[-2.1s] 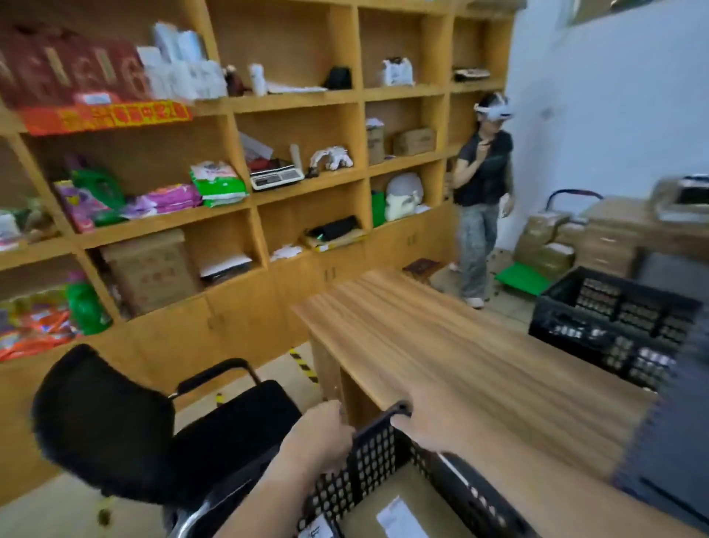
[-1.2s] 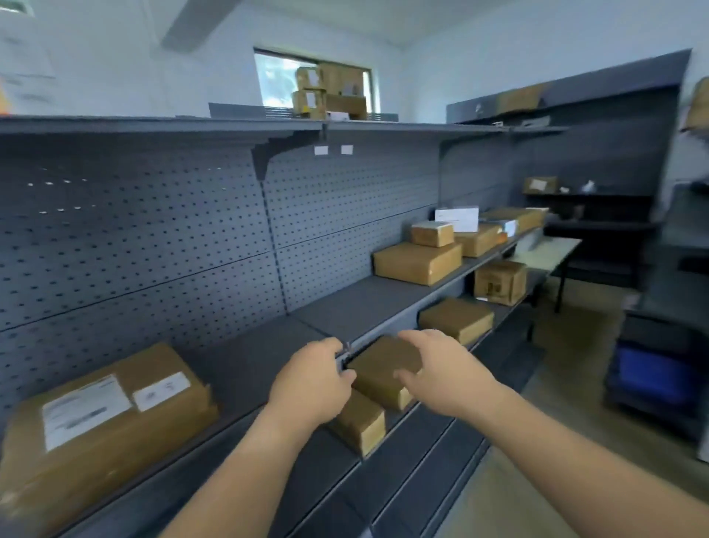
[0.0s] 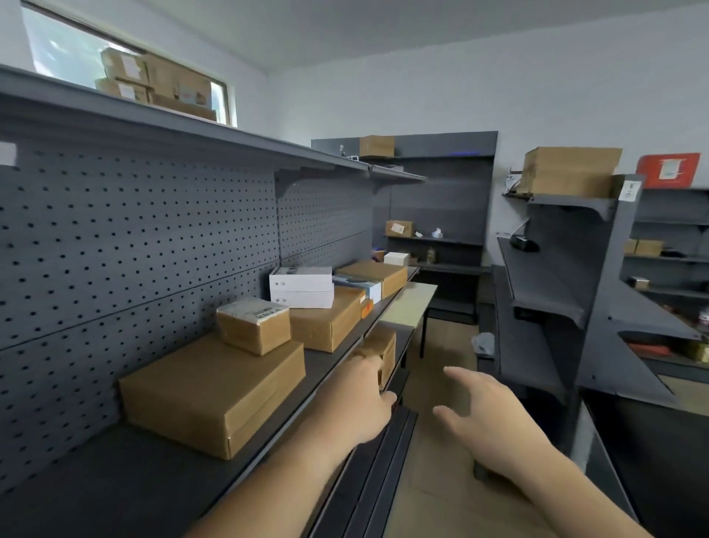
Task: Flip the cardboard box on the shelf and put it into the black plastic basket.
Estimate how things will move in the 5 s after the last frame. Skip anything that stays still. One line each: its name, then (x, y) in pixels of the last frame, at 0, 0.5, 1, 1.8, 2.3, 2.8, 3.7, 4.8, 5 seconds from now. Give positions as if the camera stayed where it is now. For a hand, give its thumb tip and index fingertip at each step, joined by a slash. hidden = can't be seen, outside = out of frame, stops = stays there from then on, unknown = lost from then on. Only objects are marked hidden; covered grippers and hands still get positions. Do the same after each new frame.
small cardboard box with white label: (254, 325) (254, 325) (257, 325) (265, 272) (259, 277) (257, 281) (143, 404) hidden hidden
left hand: (395, 387)/(385, 364) (309, 328)/(293, 312) (254, 306)/(241, 318) (271, 285)/(263, 269) (264, 295)/(256, 276) (276, 297)/(255, 282) outside unknown
right hand: (435, 401)/(445, 356) (330, 329)/(329, 311) (286, 292)/(276, 300) (308, 277)/(292, 273) (304, 285)/(286, 271) (304, 287)/(284, 275) (254, 366)/(180, 374) unknown

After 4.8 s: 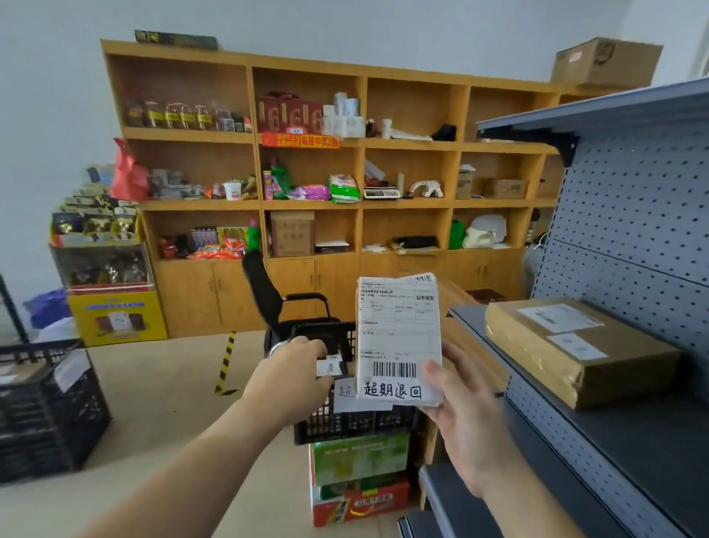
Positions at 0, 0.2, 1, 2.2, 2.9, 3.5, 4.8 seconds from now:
small cardboard box with white label: (399, 339) (384, 310) (347, 297) (340, 379) (340, 389) (340, 399) hidden
left hand: (332, 371)/(327, 345) (326, 341)/(321, 320) (314, 310)/(310, 305) (334, 377)/(333, 378) (331, 389)/(327, 384) (324, 404)/(336, 394) (380, 259)/(384, 254)
right hand: (426, 371)/(423, 343) (404, 327)/(402, 312) (356, 303)/(358, 301) (340, 374)/(346, 382) (345, 385)/(350, 382) (345, 396)/(340, 395) (395, 264)/(401, 254)

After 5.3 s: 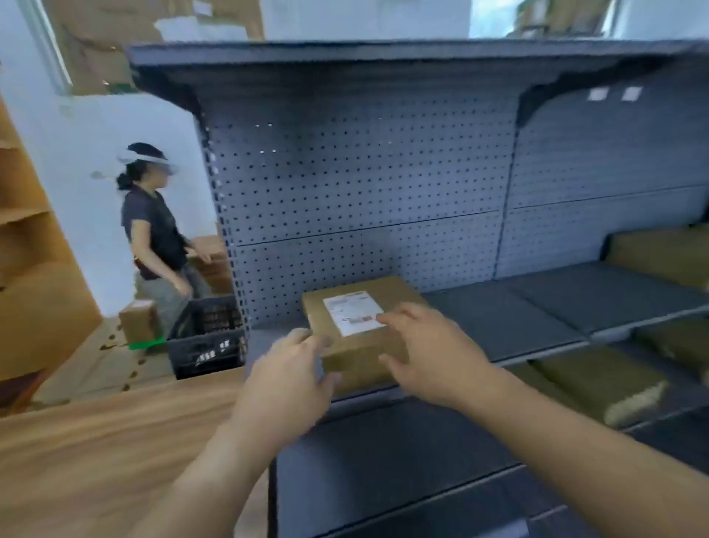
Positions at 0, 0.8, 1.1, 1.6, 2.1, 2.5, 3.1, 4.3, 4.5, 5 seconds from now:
large square cardboard box: (662, 255) (662, 255) (662, 255) (662, 255) (662, 255) (662, 255) (675, 263) (668, 244) (666, 244) (685, 234)
left hand: (340, 366)/(333, 333) outside outside outside outside outside outside/(706, 241) outside outside outside/(696, 197)
right hand: (380, 352)/(376, 311) outside outside outside outside outside outside outside outside outside

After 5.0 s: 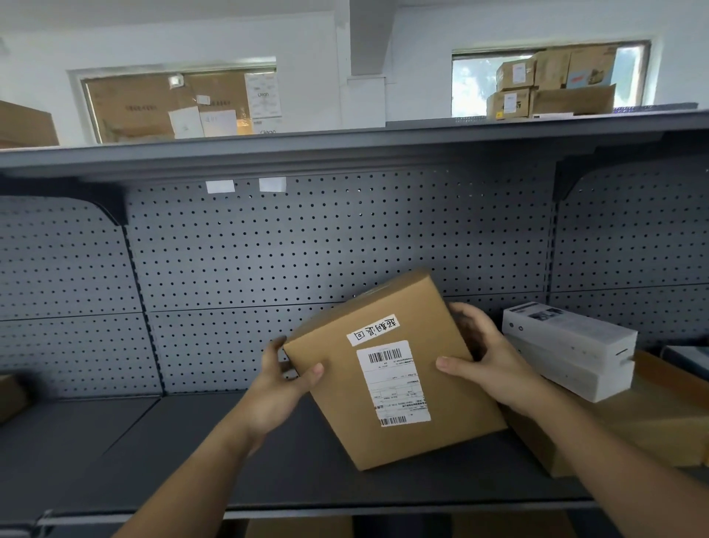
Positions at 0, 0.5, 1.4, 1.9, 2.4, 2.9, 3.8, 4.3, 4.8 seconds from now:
large square cardboard box: (393, 374) (394, 374) (396, 376) (368, 387) (356, 398) (363, 345) (381, 305) (328, 320) (66, 448)
left hand: (321, 362)/(291, 331) (372, 318)/(375, 254) (307, 375)/(305, 328) (314, 395)/(299, 333) (301, 416)/(289, 367) (294, 363)/(288, 336) (299, 314)/(299, 292) (241, 344)/(241, 326) outside
right hand: (435, 362)/(450, 303) (406, 341)/(392, 285) (431, 360)/(436, 291) (413, 334)/(431, 263) (409, 419)/(429, 366) (409, 366)/(431, 324) (446, 331)/(454, 296) (390, 342)/(398, 303) (195, 423)/(174, 390)

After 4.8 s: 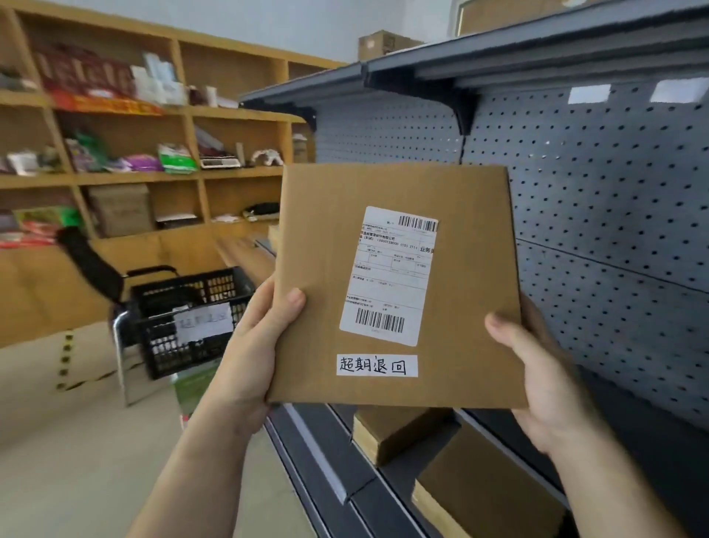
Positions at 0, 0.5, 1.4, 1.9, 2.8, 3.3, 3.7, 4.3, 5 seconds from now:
large square cardboard box: (397, 286) (156, 230) (145, 189) (130, 189) (187, 246) (207, 287) (216, 296) (217, 298) (207, 257)
left hand: (304, 292)/(305, 271) (106, 261)/(120, 245) (102, 224)/(101, 220) (102, 217)/(104, 216) (170, 260)/(164, 267) (196, 294)/(188, 301) (198, 306)/(196, 309) (203, 310)/(201, 300) (182, 238)/(181, 234)
right hand: (495, 320)/(484, 284) (276, 261)/(279, 236) (196, 220)/(198, 212) (177, 211)/(182, 206) (214, 255)/(216, 252) (215, 289)/(222, 281) (214, 301)/(219, 295) (218, 305)/(220, 299) (197, 233)/(201, 226)

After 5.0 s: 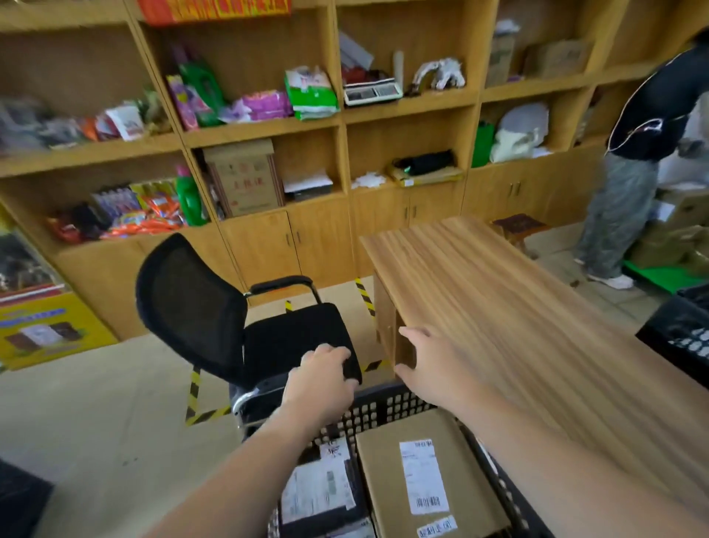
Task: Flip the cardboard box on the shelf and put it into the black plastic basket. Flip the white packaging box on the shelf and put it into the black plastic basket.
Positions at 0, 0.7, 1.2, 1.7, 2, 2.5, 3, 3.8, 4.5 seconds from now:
left hand: (356, 376)/(350, 347) outside unknown
right hand: (395, 361)/(399, 322) outside unknown

